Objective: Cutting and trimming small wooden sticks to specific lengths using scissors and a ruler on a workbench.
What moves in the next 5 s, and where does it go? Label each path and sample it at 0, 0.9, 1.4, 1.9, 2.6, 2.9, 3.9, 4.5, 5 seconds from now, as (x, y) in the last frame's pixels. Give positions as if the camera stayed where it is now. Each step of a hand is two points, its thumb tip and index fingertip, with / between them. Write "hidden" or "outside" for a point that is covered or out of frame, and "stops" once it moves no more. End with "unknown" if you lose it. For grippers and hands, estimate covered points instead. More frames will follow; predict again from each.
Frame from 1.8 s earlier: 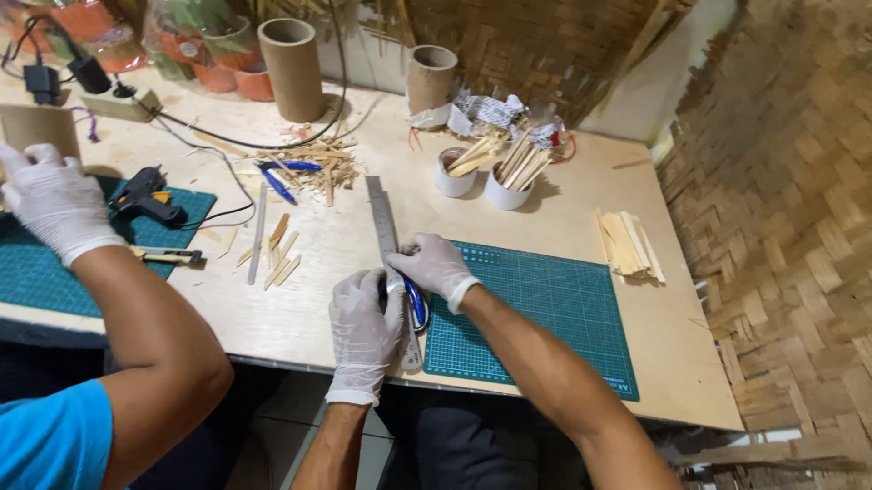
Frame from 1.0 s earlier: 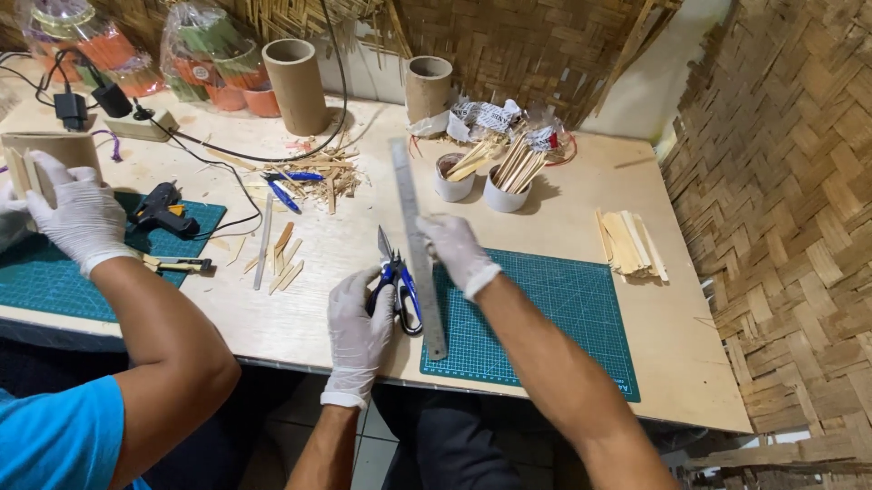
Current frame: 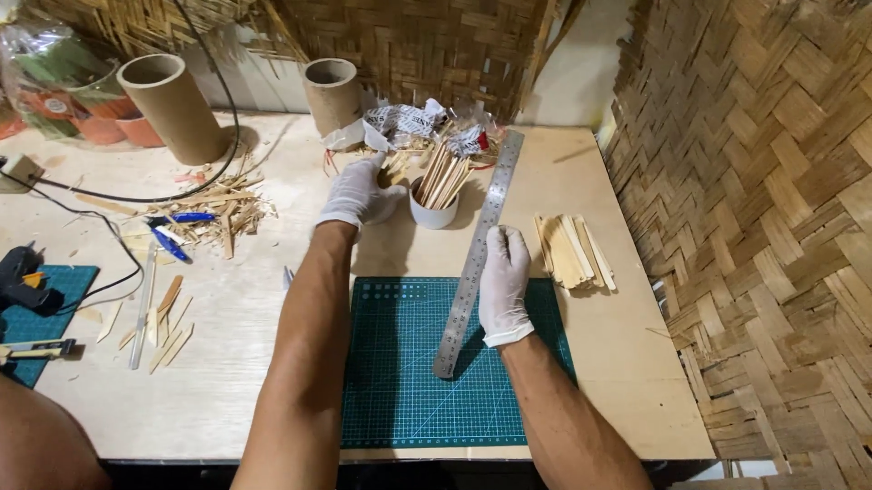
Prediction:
steel ruler: (478, 253) (477, 254) (485, 248) (488, 244) (498, 243) (495, 244) (495, 243) stops
white cup with a few sticks: (388, 184) (350, 234) (348, 235) (339, 238) (343, 198) stops
white cup full of sticks: (435, 201) (435, 201) (435, 201) (435, 201) (435, 201) (435, 201) (387, 226) (305, 252) (281, 250)
left hand: (404, 191)/(388, 153) (364, 197)/(356, 196) (380, 211)/(356, 201) (354, 229)/(335, 224) (355, 197)/(336, 186) (355, 192)/(330, 168) (370, 225)/(389, 226) (284, 259)/(302, 257) (259, 284)/(232, 286)
right hand: (491, 228)/(483, 233) (485, 229)/(479, 237) (495, 226)/(489, 231) (499, 219)/(494, 234) (506, 224)/(502, 220) stops

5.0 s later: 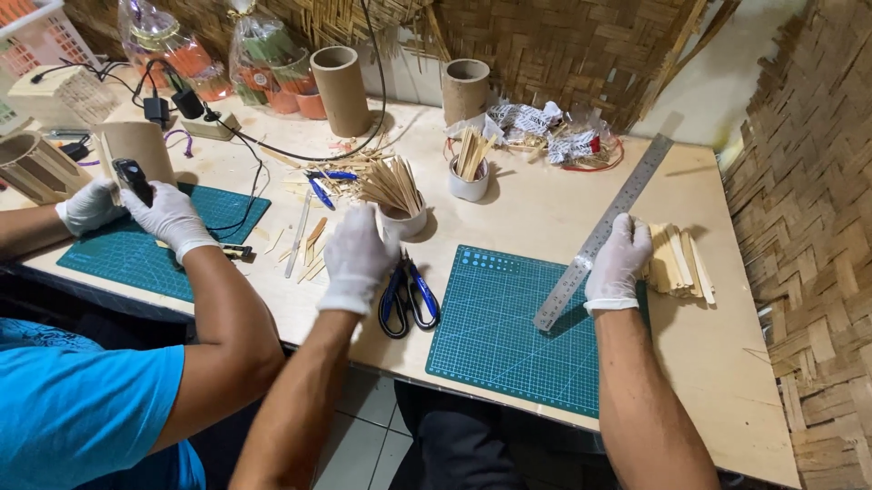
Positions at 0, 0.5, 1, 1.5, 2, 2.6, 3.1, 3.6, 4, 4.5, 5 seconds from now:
steel ruler: (604, 231) (609, 234) (606, 234) (687, 268) (657, 349) (654, 350) (631, 337) (630, 150) (572, 178) stops
black and white scissors: (406, 291) (410, 291) (398, 312) (457, 291) (605, 244) (612, 248) (604, 246) stops
blue-handled cutters: (409, 282) (415, 278) (401, 283) (452, 265) (610, 227) (611, 230) (603, 231) stops
left hand: (394, 227)/(375, 224) (431, 288)/(397, 287) (422, 307)/(386, 292) (497, 281)/(464, 259) (626, 231)/(602, 230) (632, 235)/(587, 225) (511, 263)/(509, 247) (516, 257)/(510, 252) (518, 256)/(514, 249) (512, 250)/(511, 242) (506, 253)/(510, 242)
right hand: (620, 217)/(616, 219) (628, 217)/(626, 216) (626, 216)/(621, 216) (718, 228)/(692, 250) (685, 325)/(666, 327) (678, 328)/(668, 327) (635, 318)/(635, 307) (618, 142)/(614, 141) (563, 170)/(565, 168) (554, 163)/(554, 161) (529, 261)/(515, 251)

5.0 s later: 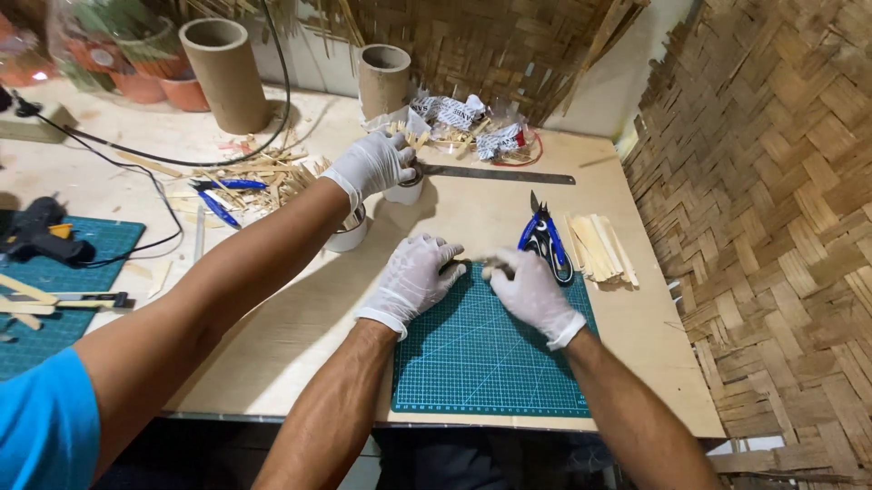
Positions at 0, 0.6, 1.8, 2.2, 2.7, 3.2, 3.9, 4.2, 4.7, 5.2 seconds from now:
white cup with a few sticks: (405, 185) (405, 185) (405, 185) (405, 185) (396, 172) (311, 225) (281, 216) (275, 212) stops
white cup full of sticks: (345, 231) (340, 222) (267, 284) (267, 286) (267, 286) (267, 286) (267, 286) (267, 286) (267, 286) (259, 283)
left hand: (458, 267)/(461, 255) (405, 243)/(399, 226) (299, 298)/(295, 301) (405, 243)/(402, 227) (402, 182)/(409, 190) (332, 234)/(338, 236) (301, 216)/(312, 219) (302, 204)/(311, 207) (375, 255)/(345, 240) (290, 289)/(289, 292)

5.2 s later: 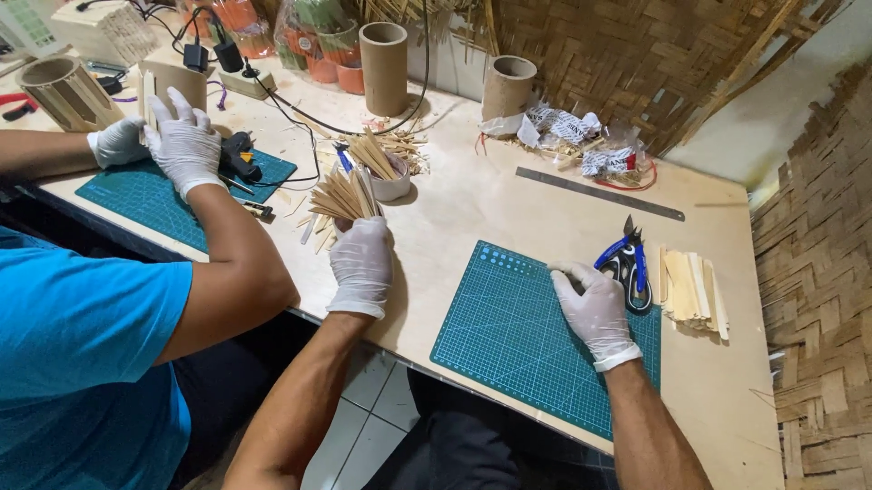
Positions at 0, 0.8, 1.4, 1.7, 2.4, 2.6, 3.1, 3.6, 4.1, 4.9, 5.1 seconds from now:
black and white scissors: (631, 267) (631, 267) (631, 267) (631, 267) (631, 267) (631, 267) (631, 267) (616, 257) (617, 227) (575, 244) (610, 251)
blue-handled cutters: (627, 253) (627, 253) (625, 247) (620, 247) (606, 223) (561, 204) (515, 206) stops
left hand: (380, 237)/(378, 239) (519, 221)/(510, 217) (527, 244)/(539, 237) (528, 236)/(532, 228) (529, 230)/(534, 221) (511, 213)/(515, 204) (501, 209)/(503, 200) (508, 210)/(514, 200) (538, 223)/(539, 211) (586, 240)/(584, 229) (626, 259)/(621, 243)
right hand: (550, 274)/(548, 269) (558, 271)/(563, 269) (610, 265)/(622, 253) (580, 246)/(639, 256) (585, 235)/(621, 226) (536, 215)/(555, 215) (510, 214)/(532, 203) (583, 266)/(613, 269) (598, 248)/(606, 232) (549, 278)/(601, 227) (574, 260)/(604, 229)

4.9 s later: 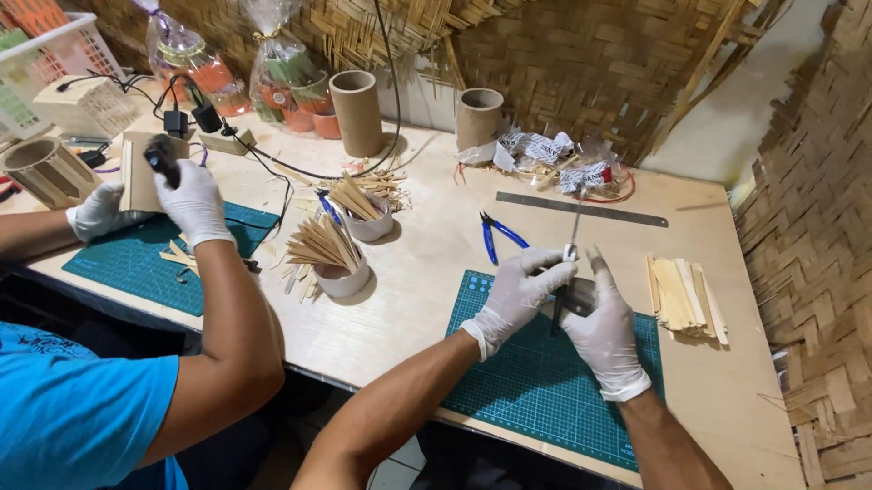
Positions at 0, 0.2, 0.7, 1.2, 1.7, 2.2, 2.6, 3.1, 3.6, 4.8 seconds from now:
black and white scissors: (567, 265) (604, 269) (711, 254) (689, 281) (689, 277) (641, 269) (597, 270) (751, 278) (668, 277) (714, 286)
flat wooden stick: hidden hidden hidden hidden hidden (596, 260) (568, 270) (720, 273) hidden hidden
left hand: (575, 265)/(572, 254) (617, 281)/(610, 264) (550, 254)/(561, 236) (567, 281)/(583, 247) (573, 282)/(589, 259) (587, 266)/(585, 250) (566, 266)/(561, 265) (577, 274)/(582, 263) (574, 277)/(581, 270) (578, 280)/(586, 274)
right hand: (544, 306)/(589, 249) (568, 283)/(593, 250) (675, 264)/(720, 244) (679, 294)/(699, 278) (675, 287)/(693, 280) (599, 289)/(618, 258) (571, 293)/(594, 268) (723, 294)/(747, 276) (662, 287)/(679, 275) (698, 295)/(711, 290)

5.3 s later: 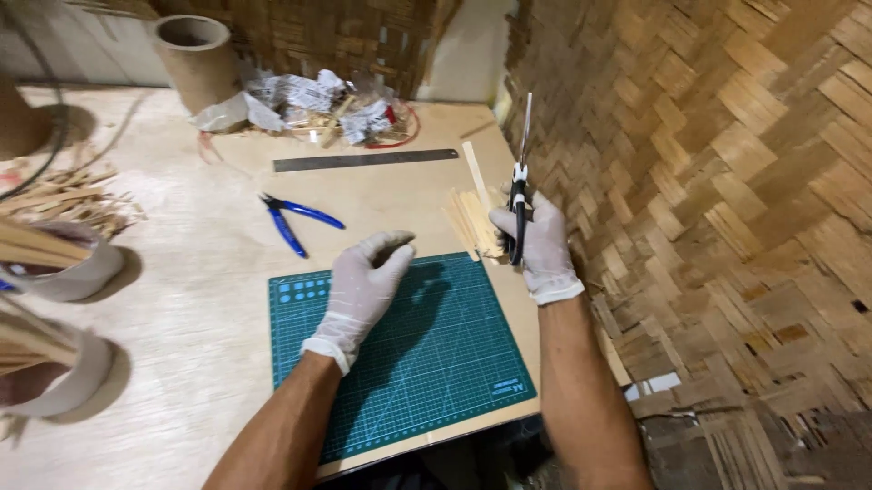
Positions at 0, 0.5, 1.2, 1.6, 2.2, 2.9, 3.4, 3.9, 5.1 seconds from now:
black and white scissors: (519, 188) (435, 219) (394, 254) (402, 258) (403, 258) (405, 255) (406, 256) (403, 255) (450, 212)
pale flat wooden stick: (478, 180) (392, 230) (312, 191) (314, 191) (317, 193) (322, 192) (321, 194) (318, 197) (374, 206)
left hand: (413, 250)/(415, 236) (423, 250)/(414, 260) (334, 193)/(344, 209) (341, 197)/(346, 215) (350, 199)/(356, 216) (371, 215)/(378, 231) (372, 214)/(379, 230) (371, 214)/(378, 229) (409, 235)/(400, 246)
right hand: (490, 212)/(501, 190) (413, 257)/(423, 222) (385, 278)/(377, 267) (390, 293)/(383, 264) (390, 295)/(383, 265) (392, 288)/(390, 264) (394, 290)/(394, 269) (390, 289)/(391, 270) (418, 250)/(426, 215)

